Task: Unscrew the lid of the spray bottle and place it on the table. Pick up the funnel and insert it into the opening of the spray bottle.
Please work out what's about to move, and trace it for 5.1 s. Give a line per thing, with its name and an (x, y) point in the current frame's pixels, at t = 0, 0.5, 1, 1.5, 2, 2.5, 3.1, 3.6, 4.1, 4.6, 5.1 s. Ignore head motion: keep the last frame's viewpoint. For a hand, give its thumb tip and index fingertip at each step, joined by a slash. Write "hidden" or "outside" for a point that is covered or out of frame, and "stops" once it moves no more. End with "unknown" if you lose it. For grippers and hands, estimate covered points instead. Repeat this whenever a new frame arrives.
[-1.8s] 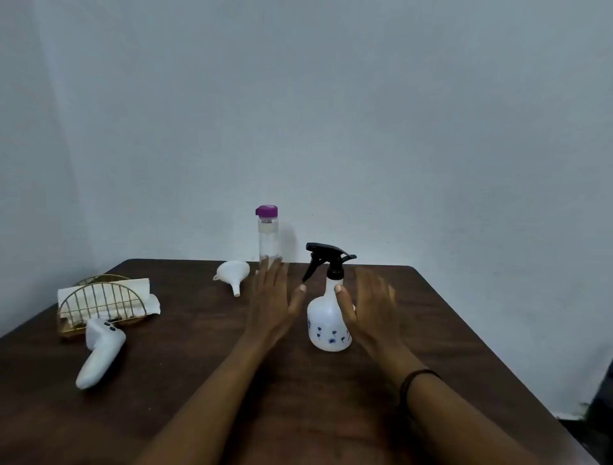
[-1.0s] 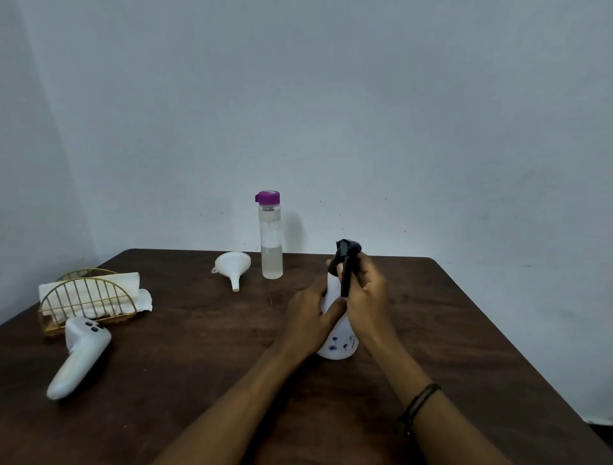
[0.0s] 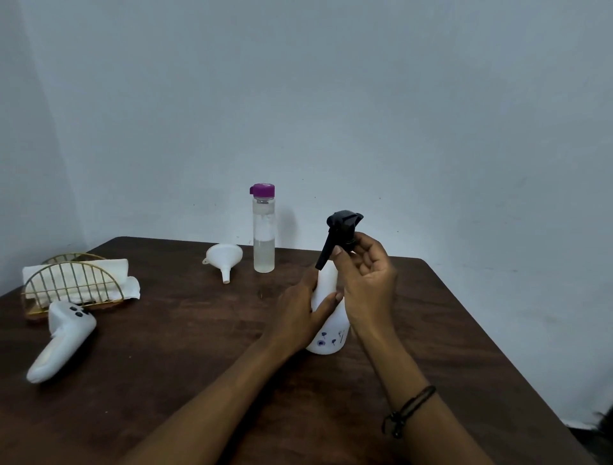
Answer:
black trigger spray head with tube: (342, 230) (401, 195) (469, 198) (392, 301) (387, 303) stops
white plastic funnel: (224, 258) (224, 258) (224, 258) (224, 258) (224, 258) (224, 258) (224, 258) (220, 257) (220, 259) (229, 237) (287, 233)
left hand: (340, 291)/(326, 266) (339, 292)/(323, 263) (339, 292)/(326, 267) (337, 296)/(326, 281) (337, 298)/(324, 278) (310, 282)/(308, 272) (236, 278)/(235, 271) (208, 281)/(213, 271) (212, 277)/(204, 266) (227, 249)/(207, 228) (280, 255)/(262, 209)
right hand: (334, 248)/(346, 235) (381, 209)/(402, 193) (443, 209)/(457, 208) (383, 311)/(403, 316) (383, 305)/(410, 314) (365, 251)/(369, 259) (230, 286)/(229, 283) (225, 281)/(223, 272) (225, 278)/(217, 281) (222, 259)/(241, 237) (282, 255)/(295, 216)

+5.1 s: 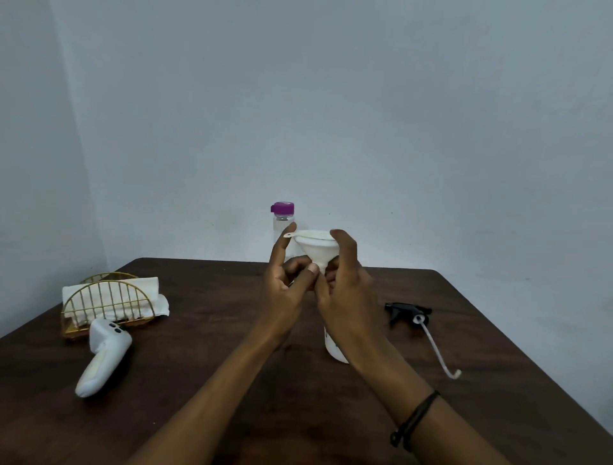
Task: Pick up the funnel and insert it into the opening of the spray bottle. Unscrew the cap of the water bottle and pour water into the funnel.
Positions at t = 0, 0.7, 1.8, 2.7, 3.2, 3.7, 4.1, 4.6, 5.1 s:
white plastic funnel: (318, 246) (377, 241) (360, 253) stops
clear water bottle: (283, 227) (283, 227) (283, 227) (283, 227) (283, 227) (282, 246) (275, 251) (266, 277) (275, 302)
purple bottle cap: (283, 208) (283, 208) (283, 208) (283, 208) (283, 208) (286, 209) (275, 213) (268, 226) (277, 241)
left hand: (313, 267)/(295, 224) (359, 319)/(330, 277) (362, 326)/(339, 291) (282, 298)/(288, 283) (266, 278)/(259, 258) (262, 278)/(256, 260) (261, 274)/(254, 257) (254, 254)/(247, 244) (273, 248)/(279, 238)
right hand: (317, 266)/(329, 229) (366, 260)/(396, 234) (354, 276)/(388, 232) (279, 292)/(279, 276) (277, 252)/(300, 236) (274, 256)/(292, 246) (267, 260)/(283, 251) (252, 283)/(270, 271) (256, 312)/(279, 287)

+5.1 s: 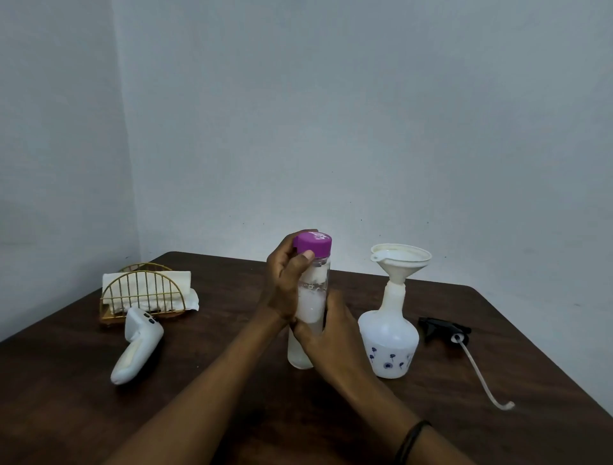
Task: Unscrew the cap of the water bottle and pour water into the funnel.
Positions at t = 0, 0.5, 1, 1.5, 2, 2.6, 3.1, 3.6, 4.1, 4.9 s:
clear water bottle: (309, 307) (311, 309) (316, 308) (317, 307) (318, 306) (319, 308) (313, 304) (316, 304) (324, 313) (501, 316)
purple bottle cap: (313, 244) (312, 244) (319, 244) (323, 243) (324, 241) (323, 233) (279, 280) (280, 304) (282, 333) (282, 333)
left hand: (312, 250)/(316, 240) (338, 256)/(306, 230) (335, 250)/(321, 223) (322, 252)/(326, 227) (334, 246)/(322, 224) (334, 238)/(316, 217) (295, 281)/(265, 278) (294, 321)/(260, 303) (302, 272)/(295, 276) (416, 286)/(373, 247)
right hand: (289, 315)/(312, 291) (288, 310)/(318, 279) (292, 311)/(316, 288) (293, 312)/(317, 289) (293, 312)/(317, 288) (291, 314)/(316, 291) (291, 315)/(319, 286) (292, 313)/(326, 279) (300, 322)/(332, 287) (474, 330)/(490, 260)

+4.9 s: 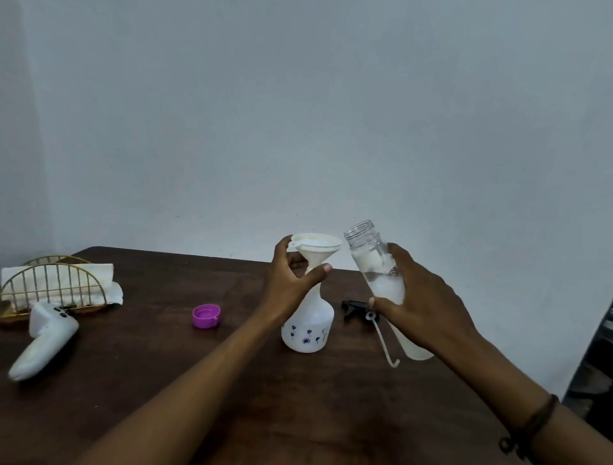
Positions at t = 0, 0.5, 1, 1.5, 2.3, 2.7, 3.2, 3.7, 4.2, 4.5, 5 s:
clear water bottle: (386, 287) (390, 278) (391, 279) (393, 278) (393, 266) (399, 262) (402, 255) (405, 253) (408, 251) stops
left hand: (329, 268)/(297, 235) (297, 247)/(289, 249) (293, 236)/(298, 271) (295, 236)/(302, 264) (297, 243)/(300, 258) stops
right hand: (368, 299)/(382, 243) (375, 289)/(381, 240) (378, 291)/(379, 237) (381, 290)/(379, 235) (382, 282)/(370, 233) (390, 280)/(372, 235) (392, 271)/(371, 228) (392, 269)/(368, 222) (393, 265)/(367, 217) (395, 263)/(368, 215) (397, 261)/(367, 215)

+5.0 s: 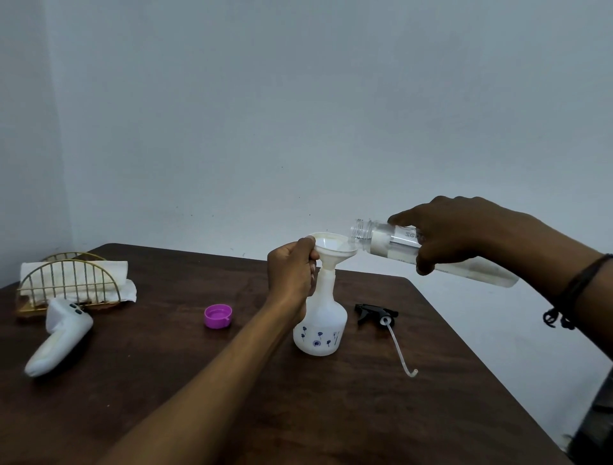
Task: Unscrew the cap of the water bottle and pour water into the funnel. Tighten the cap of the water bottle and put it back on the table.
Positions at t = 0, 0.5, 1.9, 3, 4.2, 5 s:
clear water bottle: (430, 253) (430, 251) (423, 213) (417, 199) (262, 288) (256, 292)
purple bottle cap: (217, 315) (217, 315) (217, 315) (217, 315) (217, 315) (261, 227)
left hand: (312, 244)/(313, 259) (313, 243)/(315, 260) (315, 242)/(316, 258) (312, 236)/(319, 263) (238, 318)/(219, 297) (273, 232)/(273, 217)
right hand: (415, 267)/(383, 218) (416, 264)/(385, 221) (418, 222)/(380, 199) (433, 205)/(391, 187) (240, 300)/(268, 266) (234, 301)/(261, 266)

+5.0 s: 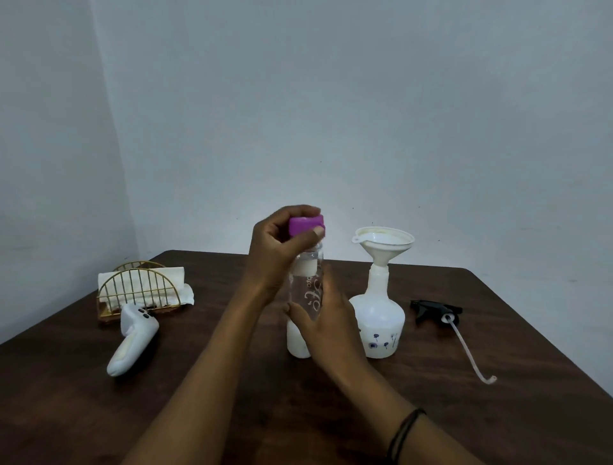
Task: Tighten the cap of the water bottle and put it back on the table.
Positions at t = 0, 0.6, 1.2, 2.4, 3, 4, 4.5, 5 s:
clear water bottle: (306, 292) (302, 293) (300, 292) (302, 292) (304, 281) (297, 243) stops
purple bottle cap: (306, 226) (302, 230) (303, 231) (299, 231) (301, 225) (296, 203) stops
left hand: (319, 230)/(317, 215) (316, 233)/(310, 218) (302, 218)/(303, 210) (301, 234)/(297, 226) (312, 279)/(304, 268) (311, 256)/(286, 243) (302, 269)/(279, 264) (328, 276)/(324, 287)
right hand: (284, 303)/(308, 266) (283, 298)/(306, 263) (284, 300)/(308, 261) (287, 300)/(309, 263) (297, 304)/(324, 266) (293, 320)/(288, 304) (292, 311)/(290, 306) (439, 245)/(444, 283)

